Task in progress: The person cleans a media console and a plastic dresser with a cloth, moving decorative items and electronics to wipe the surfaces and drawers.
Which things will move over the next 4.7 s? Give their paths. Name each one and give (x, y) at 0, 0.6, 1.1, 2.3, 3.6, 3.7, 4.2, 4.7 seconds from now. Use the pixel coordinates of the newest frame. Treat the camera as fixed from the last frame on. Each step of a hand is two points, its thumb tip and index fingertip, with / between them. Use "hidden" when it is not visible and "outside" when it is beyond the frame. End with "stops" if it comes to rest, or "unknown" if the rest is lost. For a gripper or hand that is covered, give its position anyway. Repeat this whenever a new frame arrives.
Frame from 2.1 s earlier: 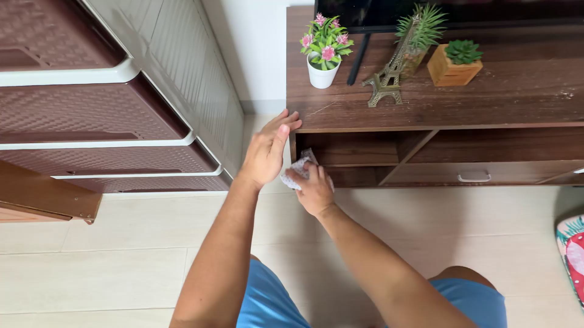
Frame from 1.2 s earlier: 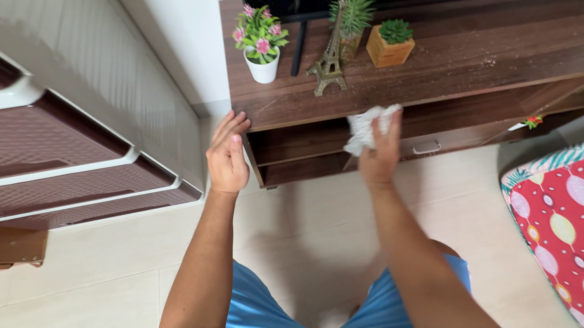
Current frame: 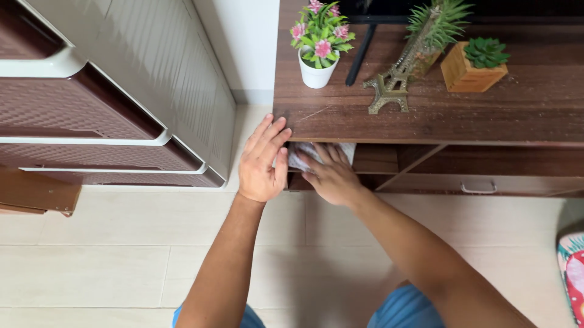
white dotted cloth: (321, 154) hidden hidden (347, 164) hidden hidden hidden hidden
right hand: (307, 173)/(303, 151) (314, 102)/(317, 95) (334, 116)/(337, 107) (324, 178)/(345, 157) (294, 118)/(294, 111) (295, 118)/(295, 110) (310, 127)/(303, 119) (390, 80)/(375, 69)

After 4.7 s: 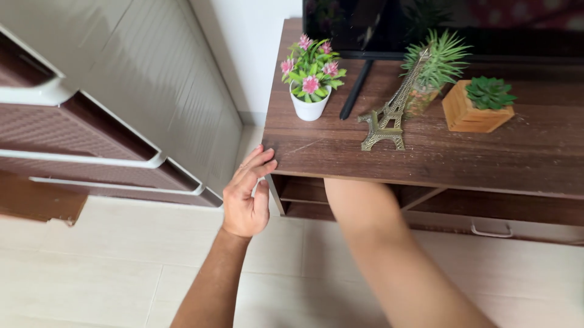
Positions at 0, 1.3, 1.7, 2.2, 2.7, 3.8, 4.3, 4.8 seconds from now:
white dotted cloth: hidden (361, 183) (333, 181) (328, 187) (323, 194) (293, 212) (277, 202) (379, 223)
left hand: (261, 180)/(273, 165) (257, 176)/(271, 163) (255, 179)/(270, 166) (256, 181)/(270, 167) (254, 180)/(269, 167) (260, 186)/(259, 162) (254, 188)/(261, 168) (258, 193)/(263, 169)
right hand: (388, 112)/(373, 100) (399, 159)/(394, 142) (331, 170)/(343, 156) (354, 157)/(362, 147) (310, 212)/(327, 189) (285, 227)/(297, 212) (265, 217)/(264, 205) (365, 224)/(388, 221)

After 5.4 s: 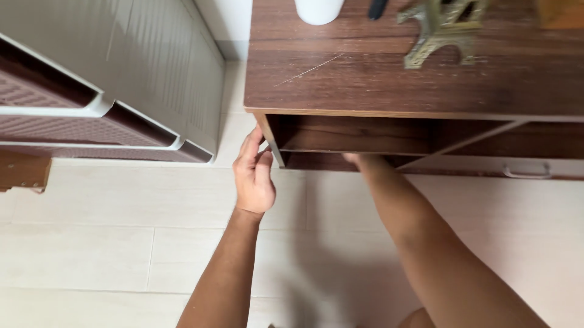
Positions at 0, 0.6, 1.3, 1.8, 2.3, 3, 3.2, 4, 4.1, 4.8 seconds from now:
white dotted cloth: hidden hidden hidden hidden hidden hidden hidden (393, 187) (398, 168) (319, 164)
left hand: (264, 154)/(265, 122) (273, 156)/(265, 114) (303, 192)/(307, 158) (300, 172)/(306, 142) (297, 173)/(304, 140) (300, 171)/(305, 140) (299, 172)/(307, 140) (292, 176)/(299, 145) stops
right hand: (339, 126)/(344, 113) (318, 121)/(321, 108) (324, 140)/(331, 127) (316, 138)/(323, 125) (366, 130)/(382, 121) (324, 122)/(328, 117) (295, 147)/(295, 141) (374, 194)/(403, 188) (373, 177)/(397, 169) (314, 182)/(334, 153)

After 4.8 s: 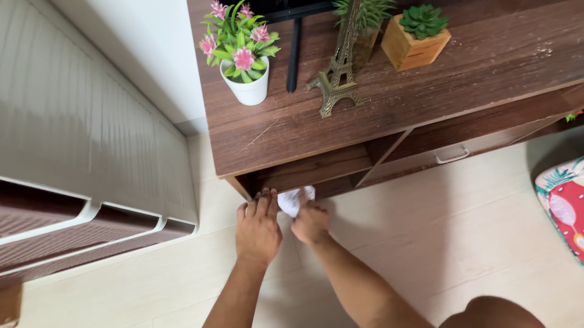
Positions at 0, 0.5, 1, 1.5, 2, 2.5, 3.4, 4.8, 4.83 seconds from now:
white dotted cloth: (296, 200) (404, 145) (339, 192) (304, 204) (398, 147) (265, 245) (475, 160) (469, 176) (472, 185)
bronze Eiffel Tower model: (339, 75) (339, 75) (339, 75) (339, 75) (339, 75) (339, 75) (350, 55) (370, 136) (360, 145)
left hand: (271, 217)/(271, 189) (273, 216)/(271, 186) (277, 220)/(273, 189) (241, 224)/(244, 206) (238, 211)/(226, 160) (247, 244)/(202, 214) (365, 73)/(319, 37) (387, 155)/(366, 141) (381, 152)/(364, 142)
right hand: (296, 217)/(306, 186) (389, 159)/(415, 150) (327, 196)/(347, 192) (293, 226)/(316, 202) (384, 166)/(424, 141) (265, 254)/(267, 229) (507, 159)/(472, 123) (504, 161)/(499, 129) (505, 171)/(481, 137)

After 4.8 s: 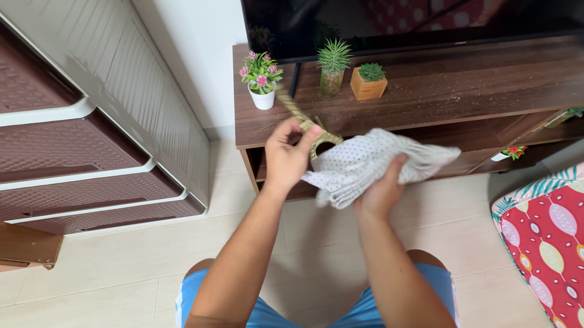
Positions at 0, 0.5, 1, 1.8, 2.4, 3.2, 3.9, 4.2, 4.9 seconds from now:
white dotted cloth: (376, 164) (348, 178) (367, 176) (371, 208) (354, 186) (334, 145) (334, 152) (320, 166) (333, 198)
bronze Eiffel Tower model: (310, 129) (322, 151) (317, 188) (317, 178) (310, 181) stops
pink flowers in white pot: (261, 82) (261, 82) (261, 82) (261, 82) (261, 82) (301, 127) (302, 151) (303, 172) (280, 198)
left hand: (320, 134)/(314, 130) (333, 163)/(326, 145) (320, 198)/(316, 183) (314, 173)/(310, 168) (288, 145)/(261, 133) (310, 152)/(300, 133) (319, 174)/(303, 141) (306, 192)/(305, 167) (288, 212)/(279, 195)
right hand: (389, 154)/(384, 138) (359, 163)/(334, 146) (381, 162)/(372, 155) (382, 199)/(379, 196) (390, 172)/(366, 156) (335, 141)/(328, 125) (332, 142)/(326, 136) (327, 148)/(309, 147) (339, 187)/(341, 181)

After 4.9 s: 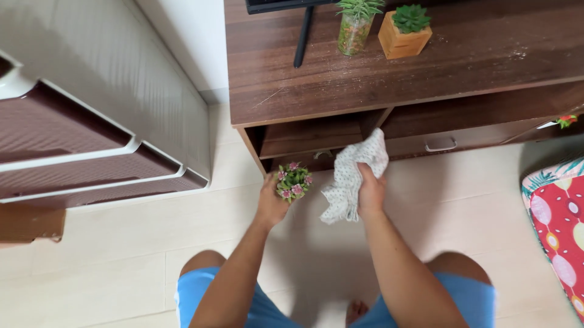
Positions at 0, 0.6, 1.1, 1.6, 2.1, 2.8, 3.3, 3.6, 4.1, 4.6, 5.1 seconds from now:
white dotted cloth: (353, 175) (367, 200) (399, 162) (419, 152) (381, 133) (360, 129) (337, 164) (339, 184) (358, 184) (407, 164) (476, 153)
pink flowers in white pot: (292, 182) (297, 155) (315, 166) (315, 166) (315, 166) (315, 166) (315, 166) (315, 166) (315, 166) (315, 166) hidden
spiky plant in glass jar: (356, 24) (356, 24) (356, 24) (358, 15) (355, 120) (322, 136) (323, 182) (302, 154) (286, 125) (298, 125) (298, 125)
left hand: (301, 192)/(290, 172) (307, 161)/(289, 157) (356, 94)/(331, 77) (374, 52)/(344, 32) (370, 149)/(359, 117) (343, 161)/(332, 124) (334, 193)/(319, 152) (317, 165)/(298, 142) (298, 126)/(275, 117) (389, 128)/(374, 105) (415, 57)/outside
right hand: (361, 163)/(362, 155) (374, 190)/(375, 183) (418, 153)/(422, 135) (453, 140)/(443, 118) (378, 132)/(369, 118) (358, 128)/(353, 114) (350, 149)/(326, 143) (345, 168)/(346, 160) (369, 172)/(368, 161) (427, 154)/(424, 136) (509, 153)/(503, 130)

